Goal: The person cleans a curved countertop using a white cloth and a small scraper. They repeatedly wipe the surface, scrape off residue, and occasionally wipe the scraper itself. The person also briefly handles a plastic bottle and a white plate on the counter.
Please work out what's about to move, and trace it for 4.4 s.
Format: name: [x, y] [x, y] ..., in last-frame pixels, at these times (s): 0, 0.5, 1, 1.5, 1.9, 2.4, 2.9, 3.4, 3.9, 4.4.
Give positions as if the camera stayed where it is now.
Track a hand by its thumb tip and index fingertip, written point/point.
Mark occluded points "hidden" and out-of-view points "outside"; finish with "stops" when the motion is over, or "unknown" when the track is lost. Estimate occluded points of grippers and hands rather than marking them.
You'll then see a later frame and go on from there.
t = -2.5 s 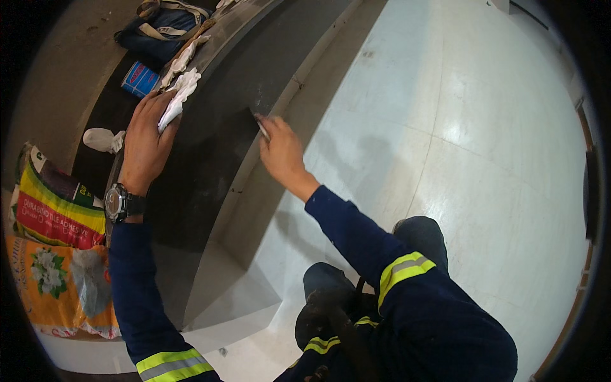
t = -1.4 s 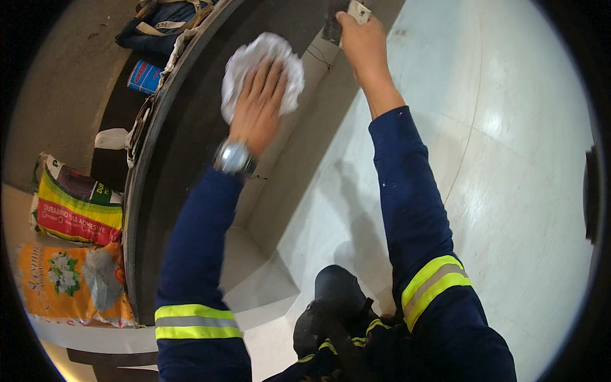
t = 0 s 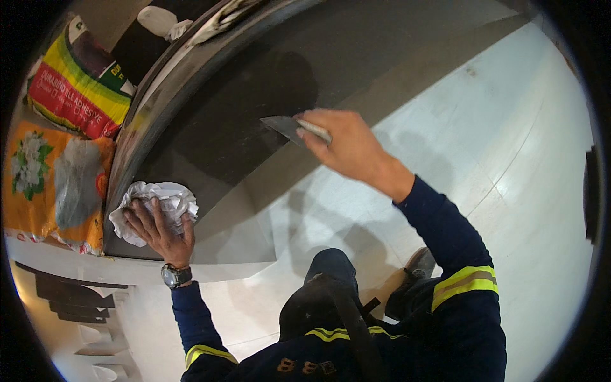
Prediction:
white cleaning cloth: [155, 210] [158, 211] [159, 210] [165, 205] [297, 50] [171, 232] [217, 191] [184, 270] [181, 268] [149, 286]
scraper with pale handle: [296, 129] [302, 126] [297, 127] [295, 113] [405, 81] [413, 90] [335, 129] [171, 210] [170, 169] [156, 188]
left hand: [183, 214]/[155, 198] [186, 209]/[156, 197] [186, 209]/[156, 199] [207, 199]/[163, 191] [329, 93]/[320, 40] [198, 218]/[160, 229] [230, 208]/[223, 181] [182, 279]/[177, 266] [192, 277]/[180, 271] [155, 298]/[146, 288]
right hand: [308, 131]/[310, 115] [297, 131]/[302, 128] [288, 123]/[294, 128] [289, 109]/[300, 115] [405, 75]/[407, 81] [410, 85]/[412, 86] [328, 131]/[335, 128] [182, 208]/[173, 194] [170, 179]/[166, 167] [162, 190]/[158, 178]

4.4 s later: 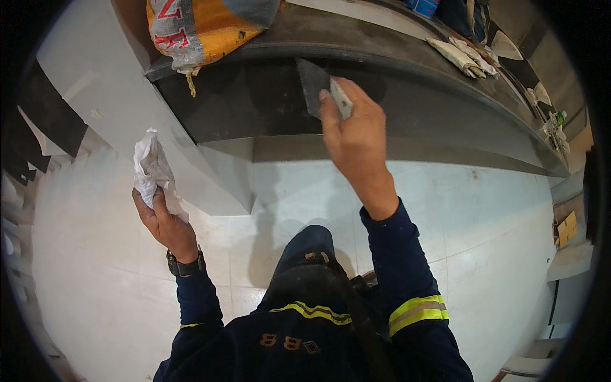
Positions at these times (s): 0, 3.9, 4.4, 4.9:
white cleaning cloth: [155, 172] hidden hidden outside
scraper with pale handle: [323, 91] [244, 140] [459, 6] [374, 31]
right hand: [335, 100]/[334, 87] [249, 156]/[238, 137] [425, 15]/outside [380, 94]/[407, 61]

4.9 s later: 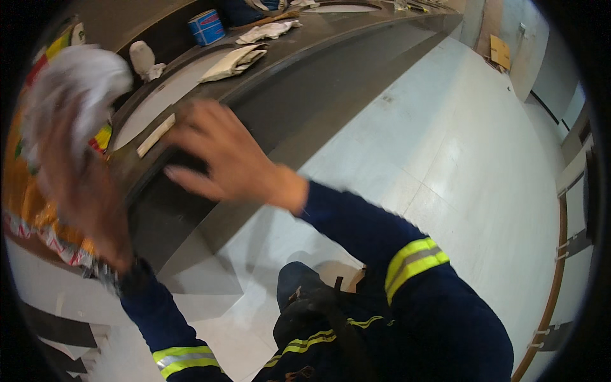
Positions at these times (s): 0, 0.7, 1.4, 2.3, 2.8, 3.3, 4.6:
white cleaning cloth: [76, 95] [131, 135] [163, 155] outside outside outside outside
left hand: [75, 151]/[72, 100] [129, 169]/[123, 159] [170, 160]/[158, 149] outside outside outside outside
right hand: [177, 183]/[170, 142] [307, 242]/[305, 232] [442, 300]/[441, 302] [517, 271]/[514, 271] [507, 135]/[508, 130] [427, 23]/[434, 23] outside

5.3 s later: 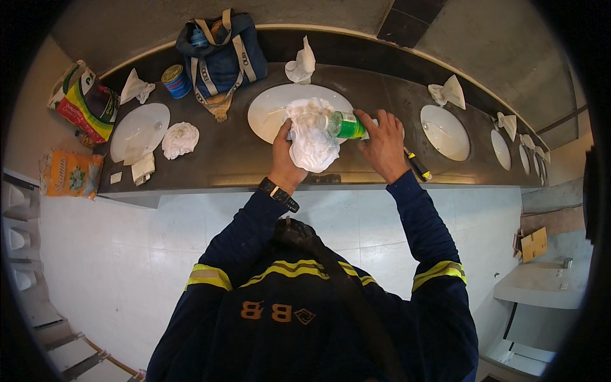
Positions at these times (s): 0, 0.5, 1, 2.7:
white cleaning cloth: [312, 135] [311, 139] [298, 142] [152, 228]
plastic bottle with green label: [345, 125] [343, 124] [345, 143] [264, 155]
left hand: [288, 119]/[313, 111] [286, 122]/[310, 115] [281, 132]/[297, 127] [97, 247]/[103, 243]
right hand: [365, 142]/[358, 111] [364, 140]/[356, 111] [338, 156]/[347, 138] [153, 226]/[156, 223]

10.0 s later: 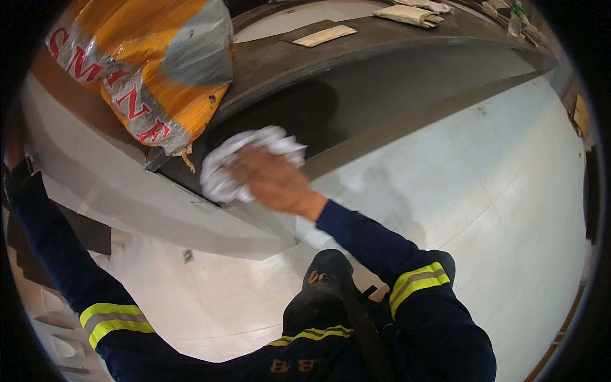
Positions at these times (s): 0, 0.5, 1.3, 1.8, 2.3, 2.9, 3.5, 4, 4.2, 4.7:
white cleaning cloth: [248, 162] [268, 158] [219, 170] [238, 185] [232, 184] [276, 146] [269, 195] [253, 271] [155, 247] [191, 250]
scraper with pale handle: [321, 34] [321, 34] [321, 34] [321, 34] [321, 34] [321, 34] [430, 119] [261, 178] [287, 181] [253, 204]
right hand: [257, 181]/[239, 162] [269, 184]/[252, 156] [373, 144]/[358, 128] [375, 141]/[359, 125] [405, 48]/[398, 16] [339, 31]/[342, 15] [415, 119]/[418, 114] [285, 182]/[278, 167] [291, 197]/[284, 180] [277, 206]/[259, 188]

